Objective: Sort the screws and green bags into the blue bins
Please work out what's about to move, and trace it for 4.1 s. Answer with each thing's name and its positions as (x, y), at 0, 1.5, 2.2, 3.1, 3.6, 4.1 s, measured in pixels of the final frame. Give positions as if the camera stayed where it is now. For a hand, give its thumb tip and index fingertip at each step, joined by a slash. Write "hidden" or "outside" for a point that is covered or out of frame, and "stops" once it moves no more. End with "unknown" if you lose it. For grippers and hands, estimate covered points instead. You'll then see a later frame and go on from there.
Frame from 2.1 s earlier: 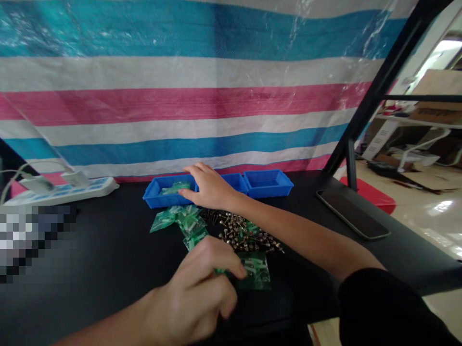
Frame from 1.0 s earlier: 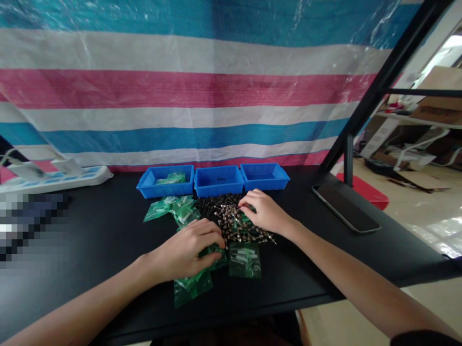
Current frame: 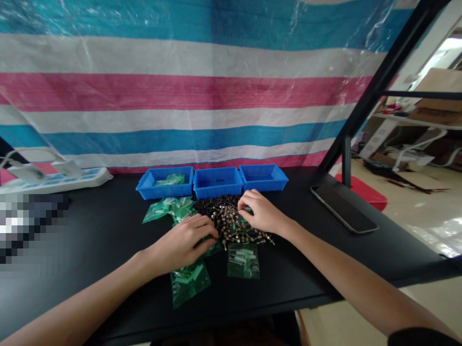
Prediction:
left hand: (213, 238)/(218, 240) (216, 238)/(219, 242) (215, 238)/(219, 242) (214, 240)/(214, 249) (214, 237)/(221, 235) (213, 232)/(220, 230)
right hand: (241, 211)/(241, 213) (224, 239)/(220, 238) (223, 237)/(221, 238) (221, 240)/(218, 242) (223, 239)/(222, 236) (220, 234)/(222, 233)

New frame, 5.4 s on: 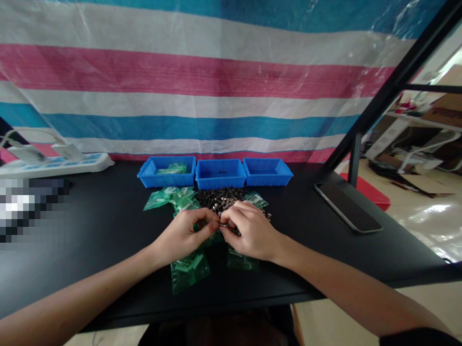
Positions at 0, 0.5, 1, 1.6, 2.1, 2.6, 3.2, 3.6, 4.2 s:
left hand: (218, 223)/(219, 229) (218, 225)/(220, 230) (214, 224)/(218, 227) (216, 224)/(219, 228) (215, 223)/(217, 228) (219, 224)/(220, 228) (219, 220)/(220, 223) (219, 223)/(220, 226) (215, 220)/(219, 215)
right hand: (222, 228)/(223, 225) (220, 230)/(221, 226) (220, 228)/(222, 225) (220, 227)/(222, 224) (223, 227)/(224, 226) (220, 227)/(222, 226) (226, 222)/(225, 224) (225, 225)/(224, 226) (227, 220)/(226, 226)

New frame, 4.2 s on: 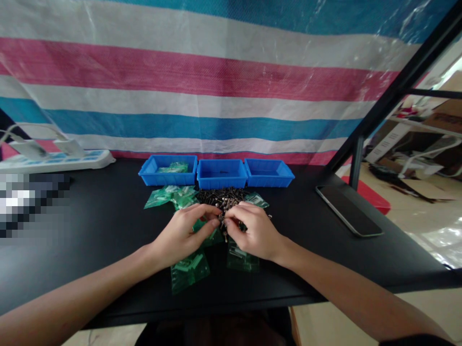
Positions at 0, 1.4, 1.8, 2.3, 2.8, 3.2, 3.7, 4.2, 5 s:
green plastic bag of white parts: (172, 193) (172, 193) (172, 193) (171, 192) (171, 191) (171, 191) (219, 215) (222, 216) (219, 234)
left hand: (216, 220)/(220, 215) (217, 225)/(218, 224) (216, 225)/(221, 217) (200, 200)/(205, 198) (174, 187)/(178, 181) (174, 182)/(179, 178) (218, 213)/(218, 219) (214, 217)/(216, 216) (219, 221)/(219, 224)
right hand: (228, 221)/(227, 226) (226, 224)/(224, 226) (234, 215)/(233, 219) (284, 167)/(283, 166) (245, 202)/(241, 202) (240, 209)/(236, 208) (224, 219)/(226, 223) (229, 215)/(232, 221) (229, 237)/(233, 241)

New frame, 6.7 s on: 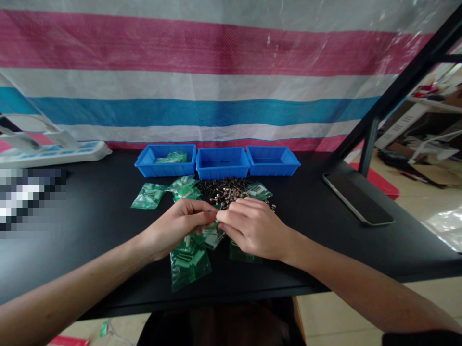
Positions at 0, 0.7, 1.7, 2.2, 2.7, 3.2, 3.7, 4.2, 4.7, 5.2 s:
green plastic bag of white parts: (212, 233) (212, 232) (213, 215) (217, 225) (215, 213) (222, 213) (217, 212) (224, 206) (225, 205) (224, 201)
left hand: (219, 216)/(223, 219) (218, 215)/(223, 219) (212, 202)/(214, 202) (218, 212)/(220, 213) (210, 203)/(207, 208) (216, 213)/(214, 215) (214, 203)/(210, 207) (214, 203)/(212, 207) (216, 209)/(215, 204) (210, 201)/(212, 202)
right hand: (221, 224)/(219, 223) (220, 224)/(219, 223) (223, 216)/(228, 212) (226, 214)/(225, 216) (217, 225)/(219, 199) (222, 223)/(214, 191) (227, 219)/(214, 195) (236, 197)/(231, 190) (239, 190)/(233, 189) (231, 211)/(227, 186)

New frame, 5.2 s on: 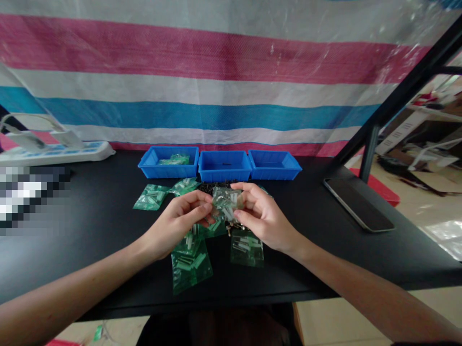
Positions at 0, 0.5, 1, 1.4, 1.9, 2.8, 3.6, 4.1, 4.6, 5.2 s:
green plastic bag of white parts: (227, 204) (224, 202) (226, 209) (225, 209) (225, 211) (224, 210) (225, 229) (226, 231) (226, 233) (225, 235)
left hand: (214, 204)/(215, 204) (218, 207)/(217, 212) (218, 213)/(216, 216) (218, 211)/(214, 214) (216, 205)/(212, 206) (214, 206)/(210, 207) (225, 215)/(221, 219) stops
right hand: (234, 214)/(230, 189) (236, 207)/(235, 187) (236, 206)/(233, 192) (234, 209)/(236, 194) (235, 208)/(235, 199) (238, 202)/(243, 199) (232, 211)/(230, 205) (230, 217)/(232, 211) (228, 221)/(235, 215) (227, 224)/(238, 219)

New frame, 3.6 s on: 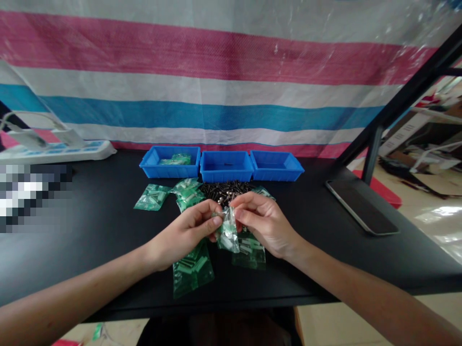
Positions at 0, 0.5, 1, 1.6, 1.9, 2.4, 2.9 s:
green plastic bag of white parts: (227, 231) (229, 233) (228, 235) (227, 237) (226, 231) (223, 220) (217, 202)
left hand: (228, 217)/(223, 220) (229, 219)/(224, 222) (228, 218)/(222, 223) (227, 218)/(223, 223) (225, 215)/(221, 220) (220, 221)/(220, 217) (213, 199)/(213, 193)
right hand: (235, 213)/(233, 207) (233, 219)/(235, 213) (231, 224)/(238, 217) (230, 226)/(241, 221) (234, 216)/(254, 209) (237, 217)/(234, 222) (235, 215)/(228, 209)

